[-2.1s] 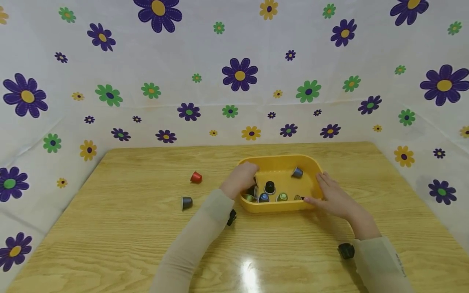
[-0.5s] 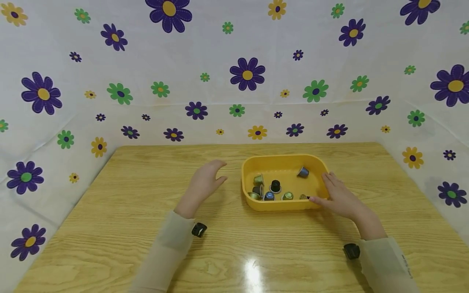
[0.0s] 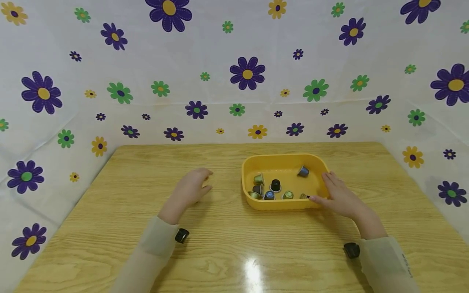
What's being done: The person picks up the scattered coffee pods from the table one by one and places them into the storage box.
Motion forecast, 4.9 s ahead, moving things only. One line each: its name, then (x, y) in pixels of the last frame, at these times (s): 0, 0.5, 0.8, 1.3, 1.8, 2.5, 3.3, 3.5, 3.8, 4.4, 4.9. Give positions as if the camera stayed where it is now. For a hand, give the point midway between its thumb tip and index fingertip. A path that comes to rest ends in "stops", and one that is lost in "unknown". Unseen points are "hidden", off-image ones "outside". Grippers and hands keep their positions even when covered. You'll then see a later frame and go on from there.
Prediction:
gray-blue coffee pod: (193, 198) (193, 198) (193, 198) (194, 198) (194, 199) (200, 192) (220, 182) (225, 181) (230, 178) (243, 172) (256, 171)
left hand: (207, 178) (198, 187) (194, 190) (191, 196) (191, 198) (197, 191) (215, 182) (218, 181) (224, 177) (236, 172) (248, 172)

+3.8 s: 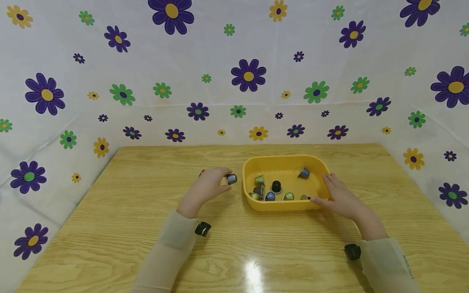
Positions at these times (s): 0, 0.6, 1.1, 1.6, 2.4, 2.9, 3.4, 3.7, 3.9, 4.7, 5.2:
gray-blue coffee pod: (231, 179) (244, 173) (257, 172) (275, 175) (294, 180) (296, 183) (295, 184) (296, 185) stops
left hand: (225, 178) (237, 173) (249, 173) (266, 176) (283, 180) (285, 184) (285, 185) (286, 185) (285, 187) stops

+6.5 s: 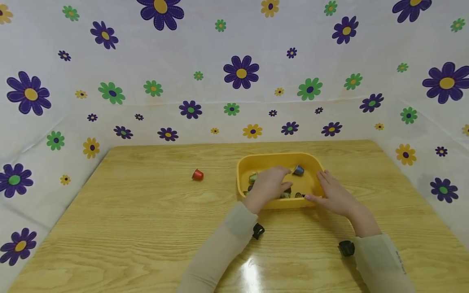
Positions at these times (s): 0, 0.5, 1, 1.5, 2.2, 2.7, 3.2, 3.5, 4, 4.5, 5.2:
red coffee pod: (198, 175) (198, 175) (198, 175) (198, 175) (199, 174) (199, 176) (199, 175) (202, 171) (221, 165) (242, 162) (279, 170)
left hand: (280, 177) (256, 171) (222, 168) (196, 167) (195, 174) (196, 177) (196, 175) (202, 169) (219, 163) (239, 160) (273, 168)

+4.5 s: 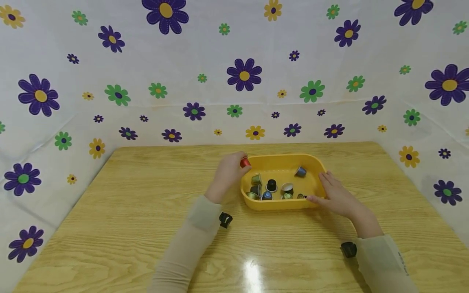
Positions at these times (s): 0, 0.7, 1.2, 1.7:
red coffee pod: (245, 163) (281, 171) (300, 177) (306, 182)
left hand: (241, 161) (276, 169) (293, 177) (297, 180)

